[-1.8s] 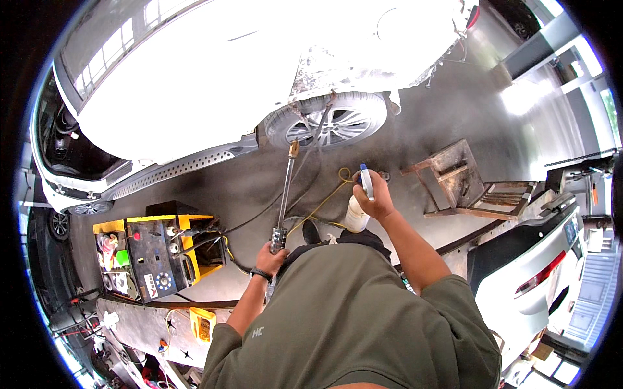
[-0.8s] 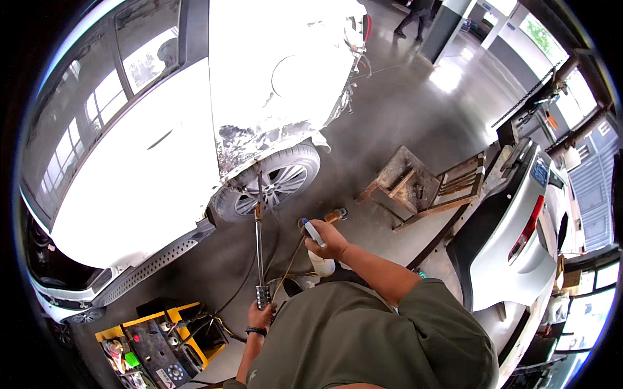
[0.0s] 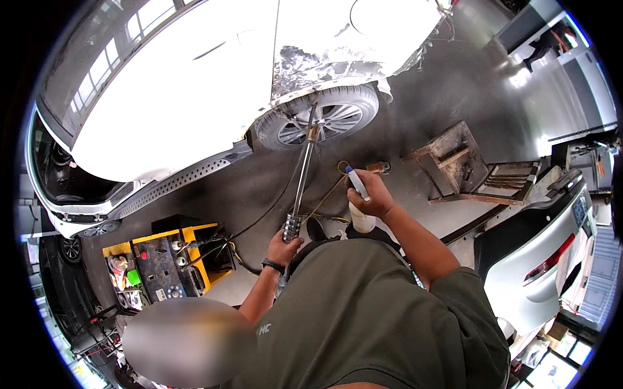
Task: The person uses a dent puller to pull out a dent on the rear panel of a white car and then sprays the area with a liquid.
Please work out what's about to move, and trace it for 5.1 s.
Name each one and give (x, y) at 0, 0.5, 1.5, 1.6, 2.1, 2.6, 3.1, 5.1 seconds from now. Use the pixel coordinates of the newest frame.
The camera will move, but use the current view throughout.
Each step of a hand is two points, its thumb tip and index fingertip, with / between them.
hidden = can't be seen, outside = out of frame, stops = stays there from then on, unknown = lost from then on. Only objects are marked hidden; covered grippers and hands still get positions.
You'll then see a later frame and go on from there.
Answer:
slide hammer dent puller: (296, 208) (298, 206) (297, 207) (297, 207) (296, 209) (295, 206) (294, 205) (302, 194)
right hand: (352, 193)/(351, 185) (351, 192)/(352, 187) (349, 194)/(348, 188) (350, 195)/(350, 189) (353, 198)/(352, 192) (352, 196)/(351, 190) (349, 198)/(349, 193) (362, 198)/(362, 192)

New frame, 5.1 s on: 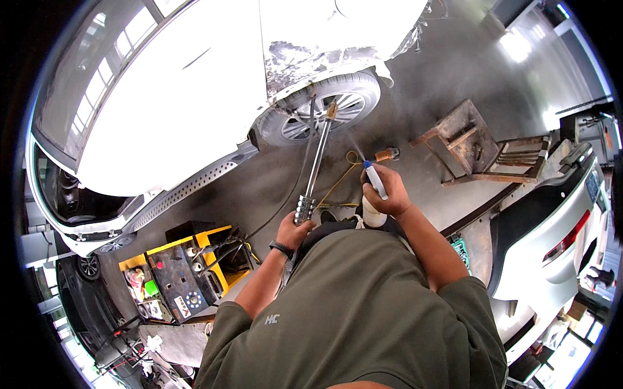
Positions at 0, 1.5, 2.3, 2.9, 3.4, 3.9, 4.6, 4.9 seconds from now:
slide hammer dent puller: (310, 189) (350, 177) (357, 156) (304, 193) (286, 179) (296, 178) (307, 173) (306, 175)
white spray bottle with blue nozzle: (375, 196) (475, 146) stops
left hand: (312, 223)/(306, 222) (369, 210)/(358, 211) (360, 205)/(346, 204) (298, 258)/(304, 257) (295, 257)/(297, 263) (308, 260)/(316, 256) (322, 252)/(329, 248) (323, 250)/(331, 247)
right hand: (369, 188)/(369, 182) (478, 146)/(483, 150) (346, 162)/(340, 175) (287, 185)/(292, 199) (271, 172)/(276, 181) (279, 173)/(282, 182) (288, 164)/(292, 172) (289, 167)/(293, 174)

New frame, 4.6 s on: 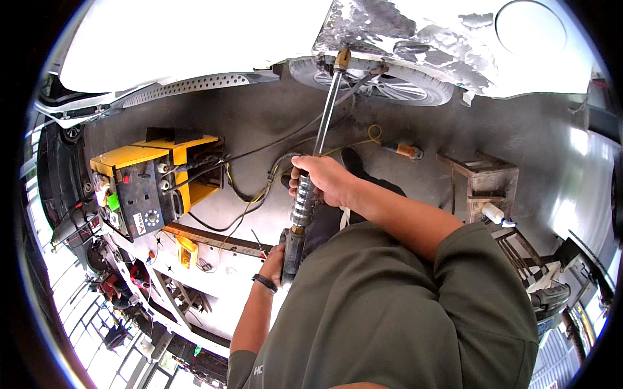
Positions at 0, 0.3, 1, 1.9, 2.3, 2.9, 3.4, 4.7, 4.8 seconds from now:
slide hammer dent puller: (313, 165) (311, 166) (315, 169) (311, 162) (330, 164) (323, 161) (323, 162) (326, 147) (332, 146)
left hand: (289, 246)/(298, 245) (291, 245)/(300, 246) (292, 239)/(304, 243) (265, 244)/(256, 239) (304, 232)/(302, 235) (300, 224)/(306, 226) (299, 223)/(313, 234) (318, 227)/(326, 232) (320, 228)/(329, 233)
right hand: (294, 160)/(294, 174) (293, 163)/(294, 175) (295, 156)/(297, 161) (300, 146)/(301, 146) (311, 152)/(317, 147) (310, 153)/(318, 149) (305, 160)/(308, 159) (316, 170)/(314, 168) (320, 170)/(318, 169)

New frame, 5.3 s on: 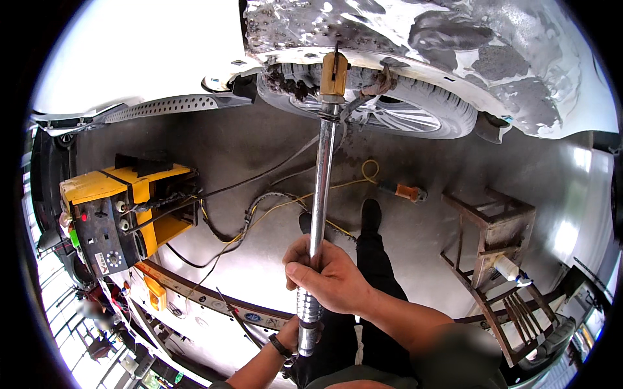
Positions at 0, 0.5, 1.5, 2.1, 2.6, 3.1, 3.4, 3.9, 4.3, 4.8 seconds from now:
slide hammer dent puller: (319, 209) (328, 209) (330, 216) (337, 218) (332, 211) (332, 211) (344, 225) (333, 212) stops
left hand: (308, 313)/(318, 319) (315, 311)/(329, 320) (315, 318)/(326, 325) (314, 321)/(324, 327) (312, 319)/(323, 323) (309, 320)/(323, 326) (311, 326)/(322, 331) (309, 320)/(321, 326) (310, 318)/(324, 324) (306, 315)/(321, 324)
right hand: (290, 270)/(288, 267) (304, 236)/(296, 232) (300, 216)/(295, 219) (296, 281)/(297, 278) (290, 277)/(290, 274) (295, 247)/(291, 236) (299, 289)/(301, 283) (295, 267)/(292, 257) (299, 273)/(296, 262) (299, 274)/(298, 264)

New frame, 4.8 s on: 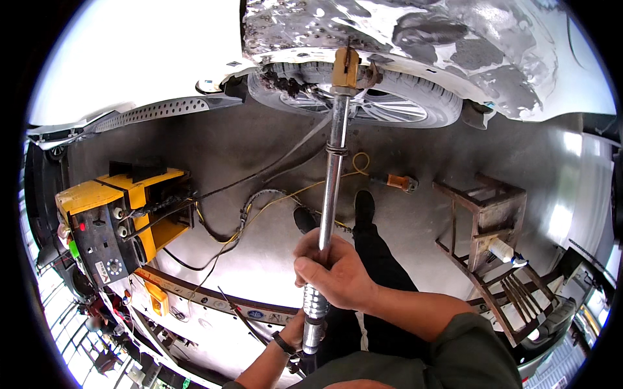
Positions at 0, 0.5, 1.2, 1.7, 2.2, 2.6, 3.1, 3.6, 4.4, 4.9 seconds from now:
slide hammer dent puller: (329, 204) (324, 203) (327, 201) (332, 203) (339, 229) (316, 204) (316, 198) (328, 227) (324, 199) (327, 215)
left hand: (308, 306)/(323, 313) (301, 305)/(314, 302) (309, 308)/(321, 316) (309, 309)/(324, 320) (307, 314)/(319, 323) (306, 313)/(318, 321) (301, 307)/(317, 317) (302, 313)/(316, 320) (302, 310)/(320, 314) (297, 309)/(312, 317)
right hand: (300, 259)/(298, 251) (294, 254)/(290, 244) (298, 264)/(295, 260) (300, 239)/(294, 231) (299, 289)/(297, 281) (286, 271)/(284, 263) (280, 230)/(276, 219) (288, 287)/(287, 280) (285, 264)/(282, 257) (289, 272)/(286, 267)

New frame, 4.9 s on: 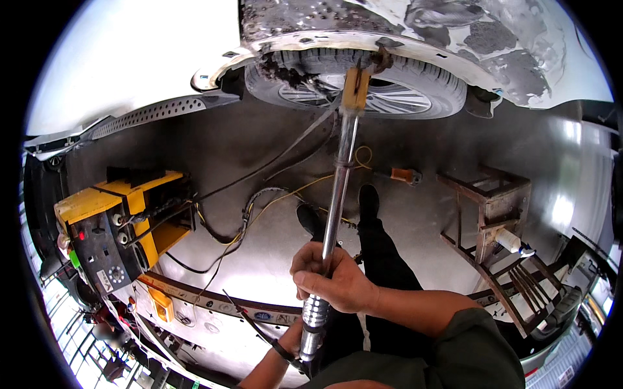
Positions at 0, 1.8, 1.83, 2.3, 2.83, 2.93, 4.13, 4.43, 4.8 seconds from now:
slide hammer dent puller: (334, 212) (338, 208) (338, 208) (346, 220) (350, 213) (344, 214) (339, 209) (345, 208) (337, 207)
left hand: (306, 310)/(322, 318) (313, 317)/(330, 327) (314, 317)/(331, 327) (323, 331)/(341, 328) (328, 327)/(339, 319) (313, 327)/(315, 312) (328, 335)/(343, 335) stops
right hand: (299, 275)/(296, 270) (310, 276)/(307, 273) (311, 274)/(308, 272) (332, 200)/(308, 197) (328, 268)/(314, 240) (332, 227)/(324, 185) (326, 270)/(320, 254) (329, 262)/(322, 254) (322, 262)/(313, 253)

